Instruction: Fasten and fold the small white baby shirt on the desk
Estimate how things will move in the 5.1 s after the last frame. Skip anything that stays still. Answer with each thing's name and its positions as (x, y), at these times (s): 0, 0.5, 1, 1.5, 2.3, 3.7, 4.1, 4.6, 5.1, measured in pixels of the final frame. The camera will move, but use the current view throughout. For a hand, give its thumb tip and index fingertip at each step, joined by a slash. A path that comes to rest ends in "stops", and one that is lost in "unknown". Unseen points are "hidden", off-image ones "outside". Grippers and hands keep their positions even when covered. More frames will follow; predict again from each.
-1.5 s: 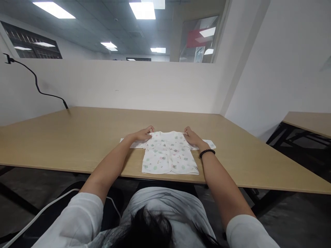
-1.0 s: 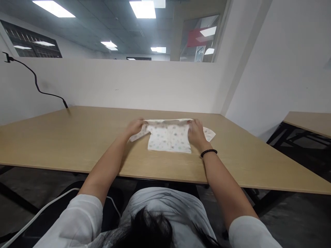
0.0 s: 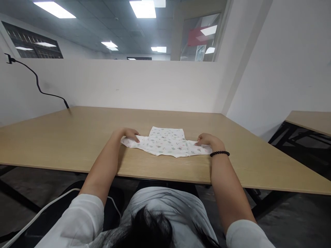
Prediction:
small white patterned baby shirt: (167, 143) (171, 144) (170, 143) (167, 143) (171, 145) (170, 142) (169, 152) (167, 159) (169, 142)
left hand: (138, 144)/(138, 141) (134, 141)/(138, 140) (135, 136)/(137, 136) (140, 129)/(140, 128) (167, 136)/(170, 134) (160, 166)/(160, 144) (149, 186)/(156, 164) (144, 177)/(152, 168) unknown
right hand: (196, 146)/(200, 143) (210, 147)/(211, 143) (201, 130)/(200, 125) (175, 136)/(176, 135) (172, 141)/(173, 139) (183, 149)/(181, 142) (190, 189)/(185, 160) (196, 167)/(190, 167) (192, 137)/(188, 139)

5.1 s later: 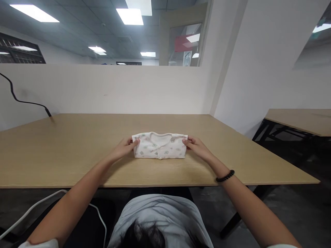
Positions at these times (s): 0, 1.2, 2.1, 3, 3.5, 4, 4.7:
right hand: (181, 140)/(178, 142) (178, 144)/(180, 142) (175, 142)/(175, 143) (178, 142)/(180, 142) (169, 147)/(170, 139) (155, 133)/(158, 129) (167, 130)/(163, 132)

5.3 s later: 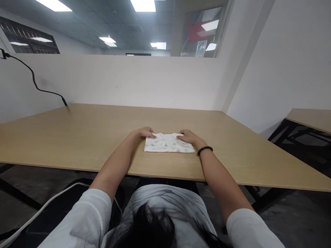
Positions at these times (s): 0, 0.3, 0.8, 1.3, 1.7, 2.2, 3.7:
left hand: (157, 140)/(153, 138) (158, 138)/(154, 136) (157, 134)/(155, 131) (156, 130)/(152, 131) (152, 127)/(151, 129) (152, 130)/(150, 132) (153, 132)/(151, 134)
right hand: (177, 138)/(178, 138) (182, 142)/(184, 140) (182, 137)/(185, 135) (184, 132)/(187, 135) (189, 129)/(190, 133) (185, 135)/(189, 136) (186, 136)/(188, 135)

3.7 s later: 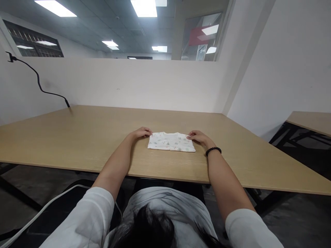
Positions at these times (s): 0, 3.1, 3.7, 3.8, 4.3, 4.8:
small white patterned baby shirt: (171, 142) (176, 140) (172, 154) (175, 167) (174, 204) (170, 210)
right hand: (186, 138)/(188, 137) (221, 157)/(209, 146) (182, 183)/(180, 165) (197, 189)/(183, 175) (189, 218)/(181, 214) (176, 205)/(172, 204)

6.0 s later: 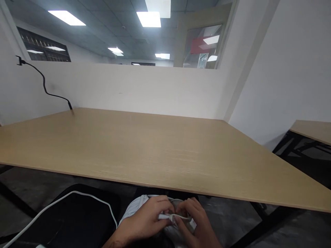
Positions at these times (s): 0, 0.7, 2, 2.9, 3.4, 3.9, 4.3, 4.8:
small white patterned baby shirt: (175, 222) (174, 221) (170, 228) (173, 217) (172, 217) (173, 219) (175, 223) (175, 225)
left hand: (171, 221)/(172, 220) (178, 222)/(176, 224) (157, 223)/(166, 221) (162, 214)/(166, 217) (168, 216)/(171, 214) (170, 220)/(170, 215) stops
right hand: (179, 217)/(177, 218) (176, 217)/(177, 219) (179, 225)/(169, 223) (182, 217)/(173, 212) (177, 216)/(172, 212) (175, 219)/(173, 220) (176, 223)/(174, 222) (178, 224)/(175, 221)

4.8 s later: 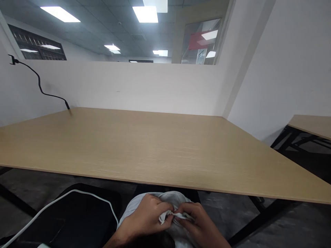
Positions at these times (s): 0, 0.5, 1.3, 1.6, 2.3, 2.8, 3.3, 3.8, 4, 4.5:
small white patterned baby shirt: (176, 220) (175, 217) (175, 218) (175, 215) (169, 149) (171, 154) stops
left hand: (170, 217)/(171, 215) (159, 221)/(163, 192) (150, 220)/(151, 215) (139, 203)/(138, 207) (154, 135)/(147, 134) (159, 138)/(154, 133) (163, 146)/(164, 144) (166, 144)/(167, 142) stops
right hand: (178, 220)/(176, 217) (195, 201)/(186, 201) (199, 209)/(196, 209) (226, 210)/(220, 206) unknown

